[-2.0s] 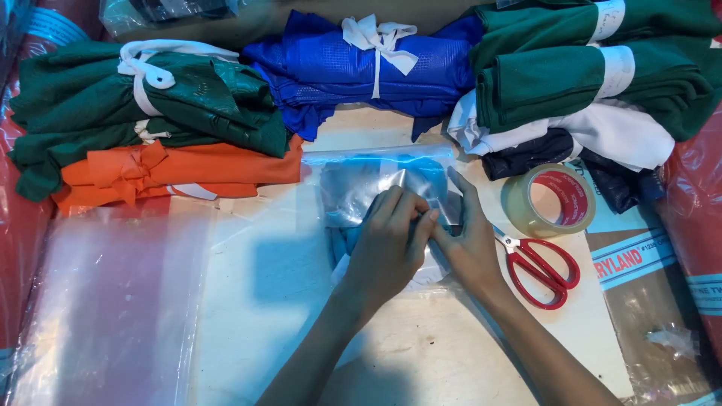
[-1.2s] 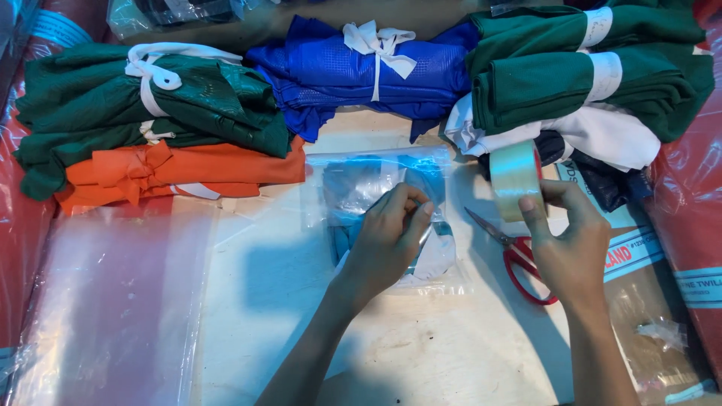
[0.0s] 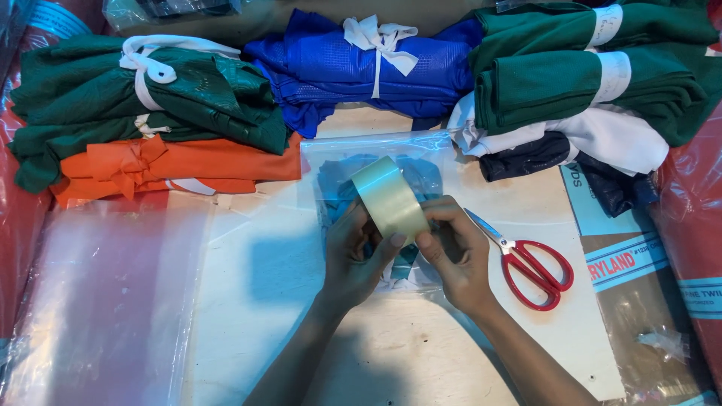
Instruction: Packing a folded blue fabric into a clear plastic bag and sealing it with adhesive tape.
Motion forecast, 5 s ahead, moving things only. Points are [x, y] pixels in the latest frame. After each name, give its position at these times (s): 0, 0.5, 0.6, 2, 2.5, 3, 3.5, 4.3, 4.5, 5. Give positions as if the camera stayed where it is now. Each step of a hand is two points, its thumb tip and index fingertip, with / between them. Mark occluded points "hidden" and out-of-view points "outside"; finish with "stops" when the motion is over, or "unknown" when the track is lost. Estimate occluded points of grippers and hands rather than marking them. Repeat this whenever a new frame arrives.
roll of clear adhesive tape: [390, 202] [398, 208] [396, 208] [401, 211] [406, 213] [406, 216] [406, 213] stops
left hand: [397, 233]/[390, 202] [418, 252]/[407, 206] [412, 246]/[408, 207] [400, 249]/[412, 215] [410, 257]/[403, 208] [407, 250]/[412, 217] [418, 249]/[410, 192] [423, 253]/[426, 211] [404, 239]/[406, 195] [405, 240]/[409, 204]
right hand: [419, 232]/[414, 219] [415, 241]/[404, 227] [413, 243]/[401, 225] [418, 235]/[401, 244] [427, 247]/[412, 224] [419, 258]/[401, 252] [416, 255]/[397, 237] [421, 248]/[400, 229] stops

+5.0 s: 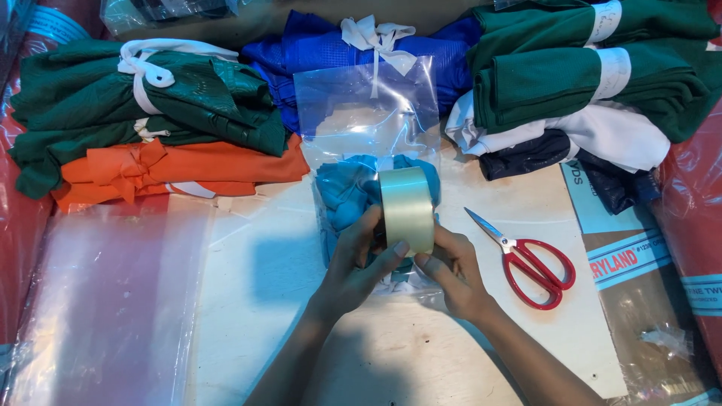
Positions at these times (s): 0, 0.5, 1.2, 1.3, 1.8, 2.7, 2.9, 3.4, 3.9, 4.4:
left hand: [403, 241]/[406, 205] [414, 251]/[414, 206] [407, 244]/[402, 188] [405, 246]/[397, 191] [397, 254]/[374, 202] [408, 244]/[423, 209] [403, 237]/[422, 207] [393, 237]/[411, 218] [417, 252]/[424, 227] [415, 242]/[425, 222]
right hand: [418, 253]/[397, 229] [417, 255]/[396, 239] [415, 252]/[400, 232] [415, 252]/[400, 234] [412, 253]/[393, 236] [417, 248]/[403, 214] [414, 246]/[400, 216] [411, 246]/[396, 216] [429, 241]/[404, 230] [432, 241]/[404, 233]

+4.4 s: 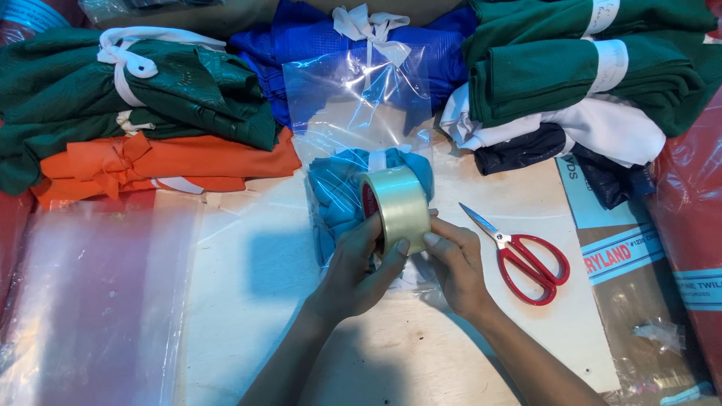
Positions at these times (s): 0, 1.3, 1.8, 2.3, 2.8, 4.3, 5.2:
left hand: [410, 239]/[420, 218] [410, 234]/[422, 216] [413, 241]/[420, 226] [415, 243]/[420, 227] [395, 233]/[401, 205] [408, 229]/[413, 203] [400, 232]/[409, 214]
right hand: [427, 237]/[400, 228] [428, 230]/[400, 237] [429, 234]/[407, 242] [423, 234]/[400, 225] [412, 233]/[388, 210] [392, 246]/[384, 223] [390, 251]/[383, 227]

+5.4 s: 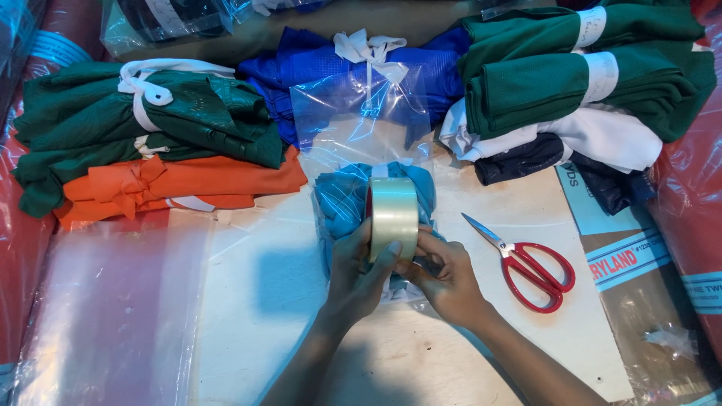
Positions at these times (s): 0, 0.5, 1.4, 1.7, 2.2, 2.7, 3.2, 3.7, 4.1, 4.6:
left hand: [403, 240]/[410, 228] [396, 243]/[408, 228] [390, 243]/[404, 223] [387, 246]/[401, 225] [392, 243]/[406, 229] [383, 243]/[398, 228] [385, 246]/[397, 227] [385, 243]/[395, 226] [389, 244]/[399, 226] [393, 246]/[400, 228]

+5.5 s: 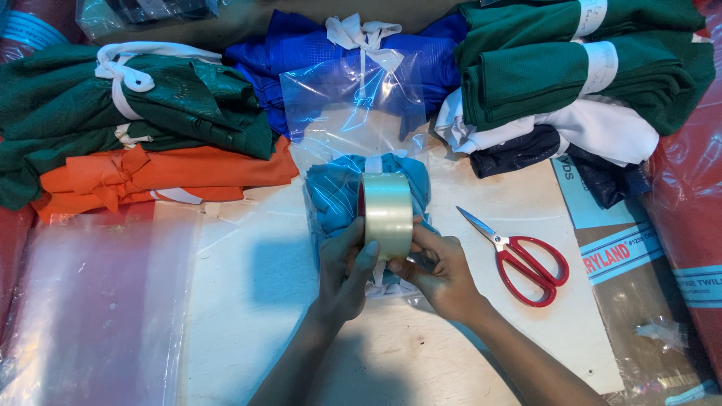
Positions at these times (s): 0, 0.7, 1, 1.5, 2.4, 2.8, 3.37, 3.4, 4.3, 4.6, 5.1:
left hand: [376, 239]/[387, 220] [376, 237]/[390, 223] [371, 239]/[390, 220] [371, 237]/[386, 225] [369, 237]/[391, 230] [371, 242]/[389, 229] [378, 244]/[383, 225] [380, 246]/[381, 224] [388, 240]/[393, 217] stops

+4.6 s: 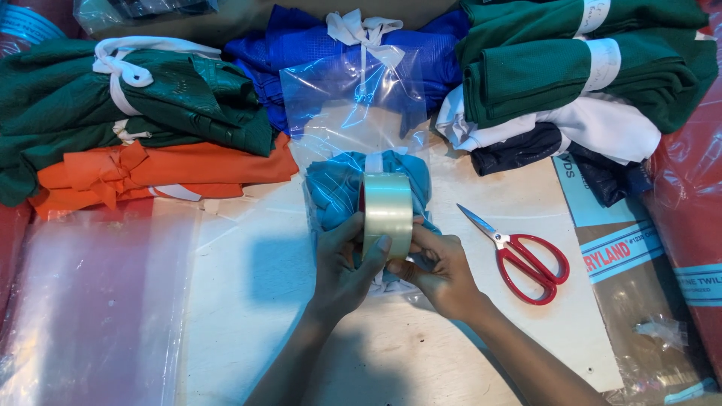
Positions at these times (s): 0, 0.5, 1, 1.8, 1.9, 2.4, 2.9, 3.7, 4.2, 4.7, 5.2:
roll of clear adhesive tape: [387, 214] [385, 215] [385, 213] [388, 213] [387, 214] [387, 214] [388, 214] [390, 213] [387, 211] [366, 209] [359, 210]
left hand: [389, 236]/[394, 216] [392, 236]/[395, 210] [393, 236]/[396, 212] [416, 241]/[417, 240] [416, 241]/[415, 238] [414, 240]/[412, 236] [415, 238]/[414, 236] [424, 246]/[420, 247] [412, 247]/[401, 237] [402, 250]/[392, 229] [397, 252]/[391, 229]
right hand: [383, 264]/[380, 225] [384, 264]/[379, 232] [384, 263]/[379, 234] [412, 235]/[391, 237] [412, 234]/[391, 237] [418, 236]/[395, 236] [419, 235]/[393, 235] [414, 237]/[393, 232] [416, 234]/[396, 227] [409, 235]/[418, 223] [407, 225]/[406, 232]

